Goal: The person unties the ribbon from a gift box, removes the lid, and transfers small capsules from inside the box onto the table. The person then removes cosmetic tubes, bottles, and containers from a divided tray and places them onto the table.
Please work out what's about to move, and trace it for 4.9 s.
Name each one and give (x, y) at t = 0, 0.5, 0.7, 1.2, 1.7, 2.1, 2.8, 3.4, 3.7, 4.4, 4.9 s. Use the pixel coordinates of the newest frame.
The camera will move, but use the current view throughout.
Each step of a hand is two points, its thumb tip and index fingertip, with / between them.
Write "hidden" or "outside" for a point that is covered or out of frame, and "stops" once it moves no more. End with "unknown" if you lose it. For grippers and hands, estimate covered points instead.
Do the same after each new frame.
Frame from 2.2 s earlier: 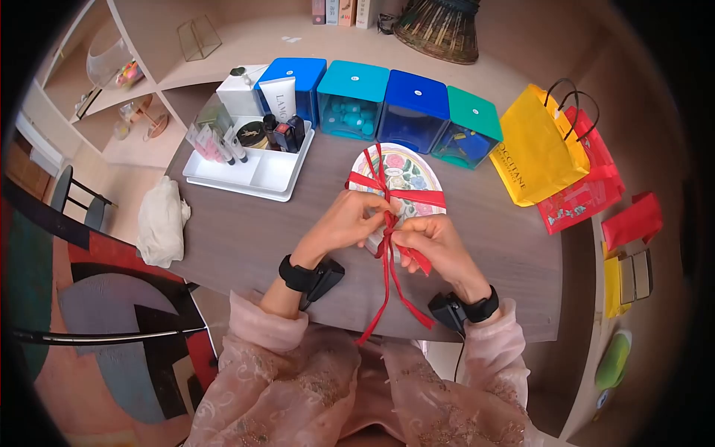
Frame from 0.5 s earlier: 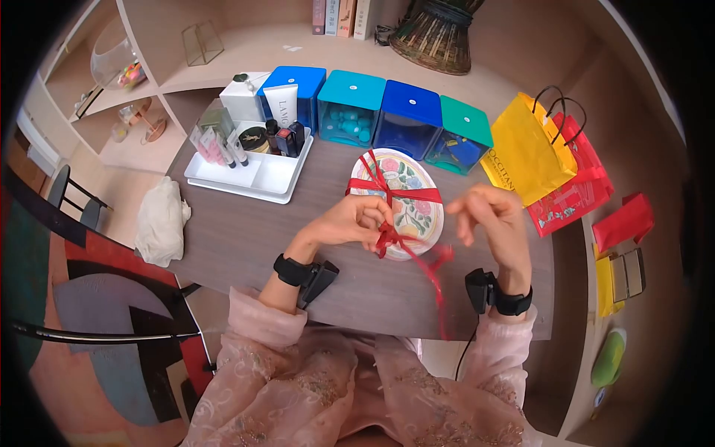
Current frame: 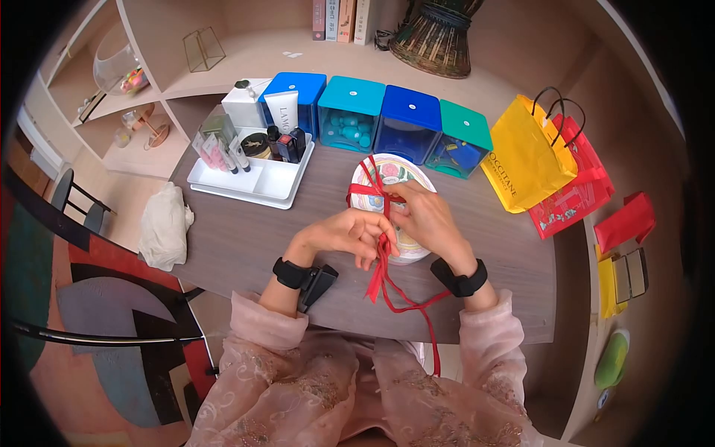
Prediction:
red ribbon: (384, 232) (374, 229) (371, 221) (372, 211) (375, 203) (373, 209) (382, 204) (385, 204) (386, 204) (384, 202) (383, 197)
oval floral box lid: (393, 205) (394, 213) (396, 216) (396, 216) (399, 215) (414, 215) (427, 211) stops
oval gift box base: hidden (397, 225) (399, 228) (398, 226) (399, 225) (412, 225) (425, 220) stops
left hand: (374, 257)/(392, 239) (364, 255)/(395, 215) (370, 234)/(390, 190) (364, 211)/(372, 215) (366, 213)/(367, 234) (333, 178)/(343, 209) (294, 158)/(313, 176) (280, 154)/(301, 172) (280, 155)/(301, 176) (371, 217)/(374, 196) (369, 202)/(367, 200)
right hand: (394, 210)/(388, 196) (396, 209)/(387, 200) (397, 206)/(385, 204) (395, 210)/(392, 209) (400, 203)/(395, 196) (419, 172)/(410, 176) (469, 143)/(461, 142) (498, 139)/(488, 137) (518, 139)/(510, 135) (497, 144)/(493, 142) (437, 199)/(436, 185)

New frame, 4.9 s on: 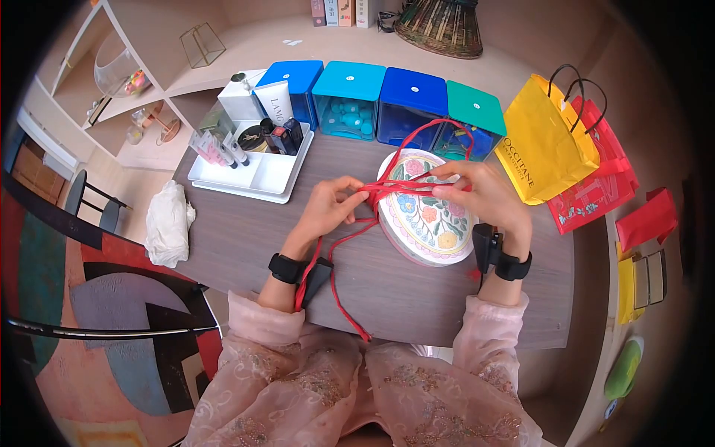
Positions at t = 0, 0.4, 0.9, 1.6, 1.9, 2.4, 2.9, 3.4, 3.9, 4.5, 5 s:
red ribbon: (380, 190) (375, 186) (378, 184) (378, 174) (379, 173) (377, 168) (371, 166) (367, 166) (368, 166) (373, 173) (467, 204)
oval floral box lid: (427, 206) (422, 207) (410, 210) stops
oval gift box base: (426, 217) (421, 218) (409, 221) stops
left hand: (366, 195)/(365, 192) (363, 188)/(365, 184) (353, 180)/(358, 174) (366, 198)/(352, 180) (367, 204)/(352, 189) (324, 170)/(325, 162) (266, 153)/(267, 143) (248, 154)/(249, 142) (258, 150)/(259, 137) (233, 159)/(240, 140) (228, 157)/(232, 141)
right hand: (437, 192)/(438, 175) (425, 208)/(420, 180) (424, 210)/(428, 195) (437, 180)/(445, 178) (437, 171)/(445, 174) (440, 165)/(449, 172) (455, 156)/(467, 168) (471, 151)/(482, 167) (477, 175)/(491, 174) (510, 140)/(511, 143) (591, 157)/(589, 145)

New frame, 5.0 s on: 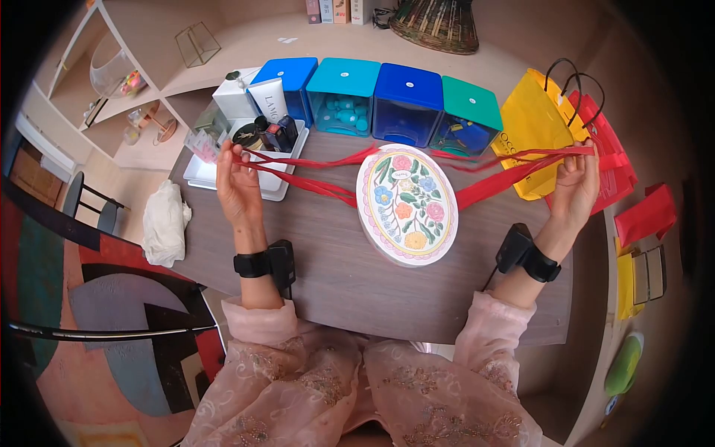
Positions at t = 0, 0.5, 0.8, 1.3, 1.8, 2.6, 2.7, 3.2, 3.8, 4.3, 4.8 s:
left hand: (223, 155)/(226, 139) (272, 148)/(279, 147) (301, 156)/(301, 160) (278, 150)/(273, 144) (263, 148)/(248, 139) (346, 181)/(343, 176) (350, 188)/(345, 184) (364, 194)/(359, 205) (370, 200)/(370, 197) (372, 198)/(374, 192) (368, 188)/(369, 176)
right hand: (589, 151)/(586, 138) (574, 160)/(590, 149) (562, 196)/(569, 177) (564, 194)/(567, 172) (536, 184)/(547, 167) (492, 181)/(497, 160) (486, 183)/(490, 162) (436, 188)/(450, 182) (424, 190)/(431, 178) (429, 190)/(432, 176) (426, 187)/(426, 173)

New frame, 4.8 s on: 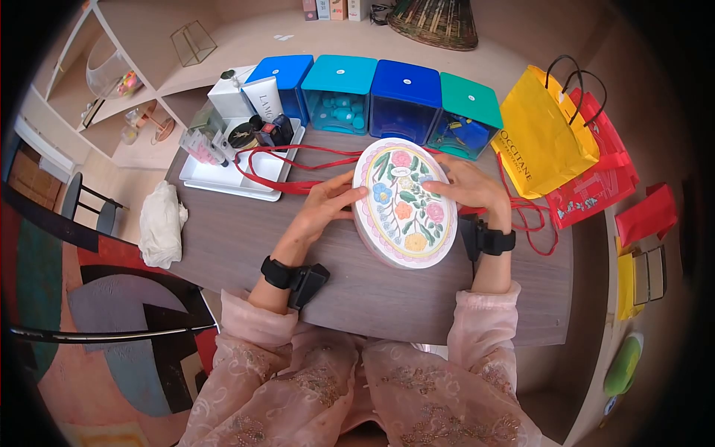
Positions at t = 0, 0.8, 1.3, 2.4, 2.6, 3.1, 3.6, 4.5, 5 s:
red ribbon: (467, 210) (436, 212) (491, 205) (615, 247) (615, 240) (618, 214) (521, 176) (376, 163) (297, 186)
oval floral box lid: (404, 201) (355, 167) (358, 173) (368, 186) (367, 185) (367, 186) (365, 222) stops
oval gift box base: (403, 212) (356, 181) (358, 187) (368, 199) (367, 198) (367, 197) hidden hidden hidden
left hand: (365, 189)/(365, 176) (300, 157)/(310, 147) (306, 161)/(313, 148) (322, 167)/(324, 162) (326, 168)/(325, 162) (333, 171)/(327, 157) (495, 242)/(494, 148) (369, 94)/(391, 138) (224, 81)/(258, 108)
right hand: (423, 187)/(424, 172) (426, 214)/(427, 187) (418, 202)/(419, 191) (668, 284)/(672, 277) (667, 276)/(672, 264) (662, 240)/(662, 228) (525, 178)/(535, 159) (393, 227)/(393, 190) (342, 265)/(335, 232)

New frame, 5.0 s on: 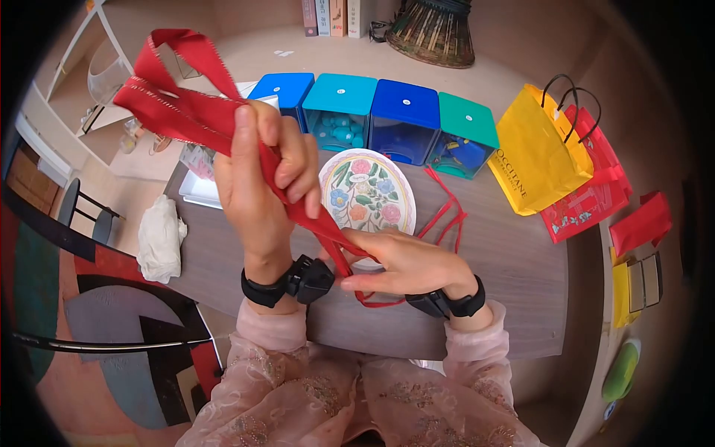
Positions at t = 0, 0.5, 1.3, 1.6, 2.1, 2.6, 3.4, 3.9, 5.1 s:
red ribbon: (302, 210) (329, 214) (423, 179) (512, 177) (539, 218) (524, 260) stops
oval floral box lid: (364, 203) (364, 203) (364, 203) (364, 203) (364, 203) (364, 203) (376, 245) (376, 233) (374, 209)
oval gift box base: hidden hidden hidden hidden hidden hidden hidden (370, 240) (371, 219)
left hand: (236, 109)/(269, 137) (201, 115)/(228, 135) (284, 102)/(321, 122) (382, 169)/(387, 176) (373, 168)/(383, 178) unknown
right hand: (345, 287)/(337, 255) (411, 276)/(395, 232) (550, 224)/(555, 205) (622, 210)/(627, 197) (582, 187)/(584, 179) (567, 187)/(576, 177) (517, 185)/(528, 168) (509, 188)/(520, 169) (419, 192)/(437, 197)

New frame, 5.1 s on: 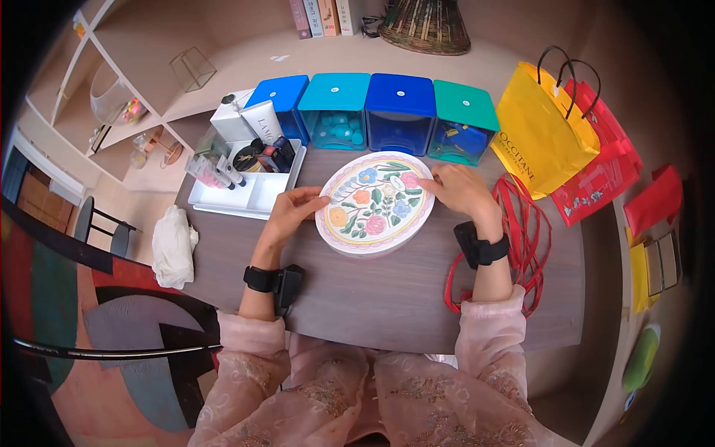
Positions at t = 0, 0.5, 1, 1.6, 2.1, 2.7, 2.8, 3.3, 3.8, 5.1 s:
left hand: (326, 199)/(326, 193) (324, 197)/(323, 189) (323, 198)/(322, 189) (323, 198)/(321, 191) (322, 197)/(321, 190) (321, 197)/(319, 189) (321, 197)/(319, 189) (320, 198)/(318, 188) (319, 197)/(317, 188) (308, 192)/(311, 180)
right hand: (420, 182)/(440, 186) (422, 187)/(437, 186) (417, 184)/(437, 187) (415, 185)/(434, 188) (415, 184)/(434, 187) (409, 181)/(427, 167) (410, 181)/(427, 167) (412, 181)/(429, 170) (415, 181)/(430, 171) (432, 158)/(428, 152)

